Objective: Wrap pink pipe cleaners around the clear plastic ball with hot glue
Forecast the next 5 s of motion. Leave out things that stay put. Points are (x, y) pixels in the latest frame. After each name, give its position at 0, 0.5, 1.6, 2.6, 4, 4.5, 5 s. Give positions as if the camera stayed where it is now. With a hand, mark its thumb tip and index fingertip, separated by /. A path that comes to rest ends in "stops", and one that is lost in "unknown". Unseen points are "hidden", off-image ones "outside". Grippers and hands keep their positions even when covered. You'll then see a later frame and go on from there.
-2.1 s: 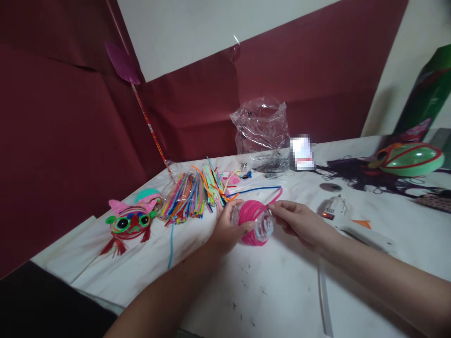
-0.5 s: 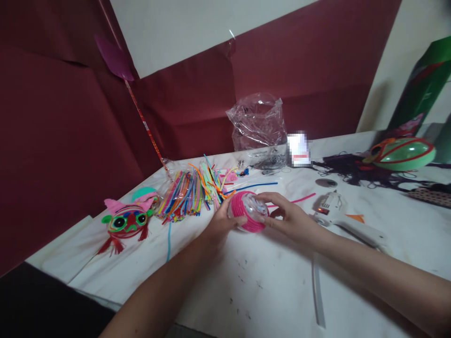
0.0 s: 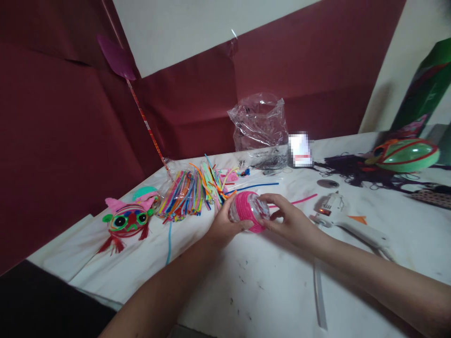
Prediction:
white hot glue gun: (350, 224) (350, 224) (350, 224) (347, 216) hidden (311, 246) hidden
left hand: (253, 222)/(238, 194) (258, 224)/(239, 195) (256, 227)/(241, 194) (258, 226)/(239, 193) (256, 231)/(244, 197) stops
right hand: (261, 216)/(257, 202) (259, 222)/(254, 205) (263, 214)/(258, 202) (358, 225)/(354, 225) unknown

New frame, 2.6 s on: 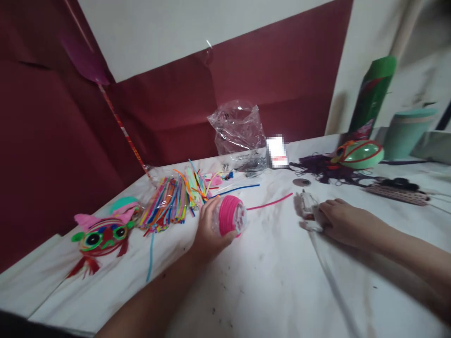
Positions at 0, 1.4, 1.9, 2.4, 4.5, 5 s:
white hot glue gun: (314, 214) hidden (283, 248) hidden (281, 244) (284, 238)

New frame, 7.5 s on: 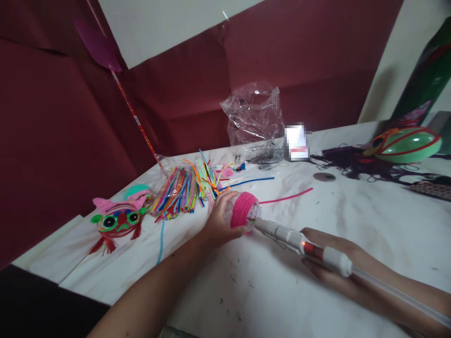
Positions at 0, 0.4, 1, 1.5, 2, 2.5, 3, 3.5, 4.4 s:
white hot glue gun: (303, 246) (303, 242) (303, 243) (304, 243) (304, 238) (306, 231) (308, 228) (308, 228) (304, 235)
right hand: (300, 255)/(308, 264) (304, 249)/(307, 258) (305, 251)/(318, 264) (305, 251)/(317, 263) (303, 248)/(301, 255) (310, 248)/(300, 251) (304, 243)/(298, 247) (306, 240)/(299, 246) (304, 251)/(301, 256)

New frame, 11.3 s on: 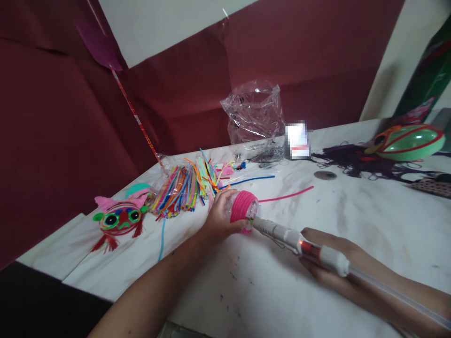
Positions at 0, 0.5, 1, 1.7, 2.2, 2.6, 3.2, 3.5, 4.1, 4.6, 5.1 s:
clear plastic ball wrapped in pink: (242, 209) (218, 194) (204, 187) (223, 203) (236, 217) stops
white hot glue gun: (300, 244) (319, 213) (331, 220) (313, 219) stops
pink pipe cleaner: (286, 196) (273, 199) (266, 201) (252, 185) (252, 207) (250, 208) (250, 208) (250, 209) (248, 210) (248, 211) (256, 214)
left hand: (251, 223)/(237, 192) (219, 192)/(208, 179) (203, 184)/(192, 175) (225, 207)/(219, 185) (239, 227)/(235, 195) (239, 226)/(235, 196) (240, 224)/(235, 194) (242, 227)/(236, 195) stops
right hand: (301, 249)/(316, 265) (337, 226)/(331, 225) (342, 221)/(337, 218) (252, 184)/(255, 188) (255, 203)/(253, 210) (254, 205)/(252, 212) (252, 206)/(250, 213) (250, 208)/(249, 216) (247, 213)/(246, 220) (246, 213)/(247, 221) (250, 214)/(249, 219)

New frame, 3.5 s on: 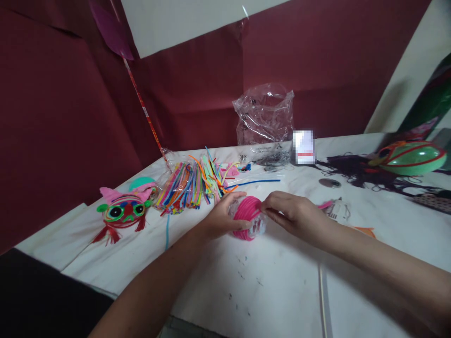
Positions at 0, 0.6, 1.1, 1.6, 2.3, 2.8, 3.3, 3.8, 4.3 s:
clear plastic ball wrapped in pink: (248, 218) (247, 218) (246, 219) (247, 219) (248, 220) (244, 212) (238, 205) stops
pink pipe cleaner: (264, 209) (262, 211) (261, 212) (269, 215) (270, 215) (264, 198) (254, 168) (252, 174) (251, 171)
left hand: (255, 227)/(247, 195) (256, 226)/(248, 197) (254, 225)/(248, 198) (254, 226)/(249, 198) (256, 225)/(249, 198) (247, 210)/(239, 192) (234, 195)/(227, 187) stops
right hand: (264, 209)/(262, 216) (262, 213)/(258, 220) (260, 213)/(258, 221) (263, 214)/(262, 220) (263, 215)/(263, 220) (267, 202)/(262, 204) (258, 220)/(241, 215) (264, 228)/(241, 219) (257, 227)/(238, 219)

